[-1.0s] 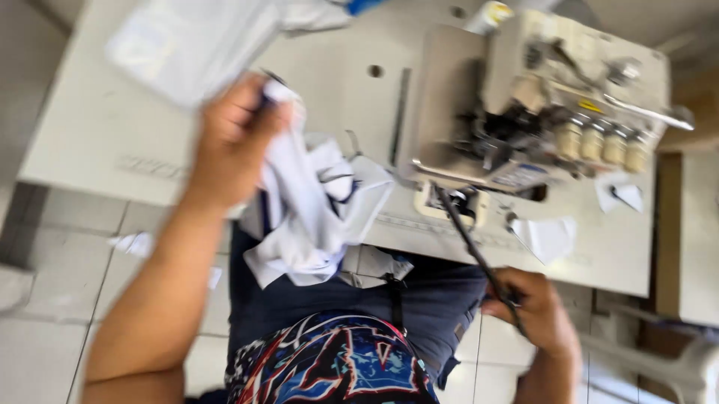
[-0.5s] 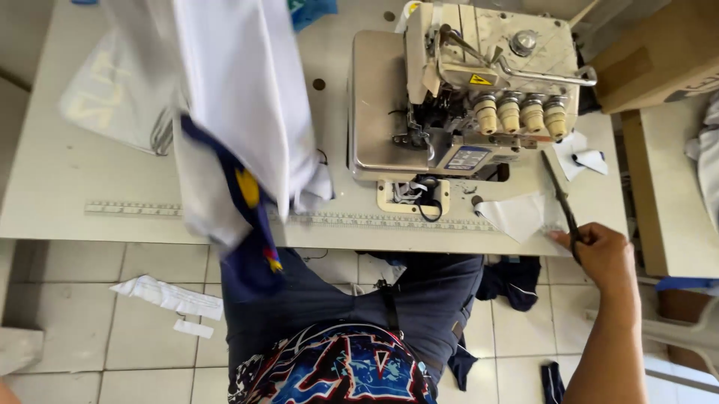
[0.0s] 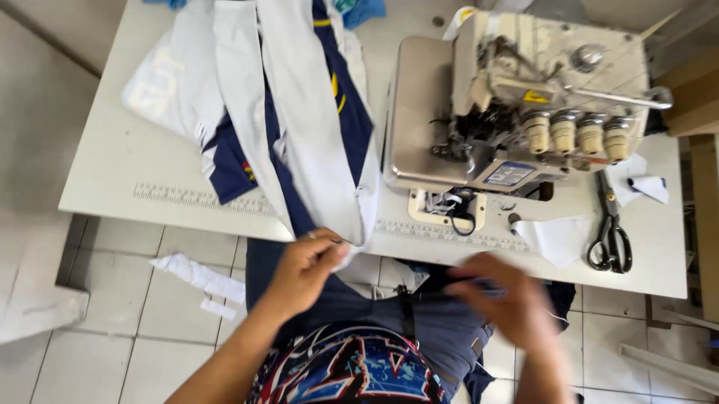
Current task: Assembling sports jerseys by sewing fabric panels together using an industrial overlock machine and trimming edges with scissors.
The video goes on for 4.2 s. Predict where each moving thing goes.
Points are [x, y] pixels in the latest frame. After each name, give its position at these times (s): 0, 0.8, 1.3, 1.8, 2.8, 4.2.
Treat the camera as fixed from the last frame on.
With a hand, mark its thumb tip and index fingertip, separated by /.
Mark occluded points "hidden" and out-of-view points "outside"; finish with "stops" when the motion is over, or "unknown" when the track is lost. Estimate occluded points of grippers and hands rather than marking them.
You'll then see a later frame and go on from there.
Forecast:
navy and white jersey: [303, 118] [290, 130] [287, 128] [289, 123] [307, 123] [321, 121]
left hand: [348, 250]/[345, 266] [355, 261]/[344, 283] [260, 205]/[264, 228] unknown
right hand: [462, 289]/[467, 267] [365, 265]/[375, 284] [425, 255]/[426, 276] [432, 272]/[436, 290] [431, 278]/[440, 280] [439, 265]/[441, 268]

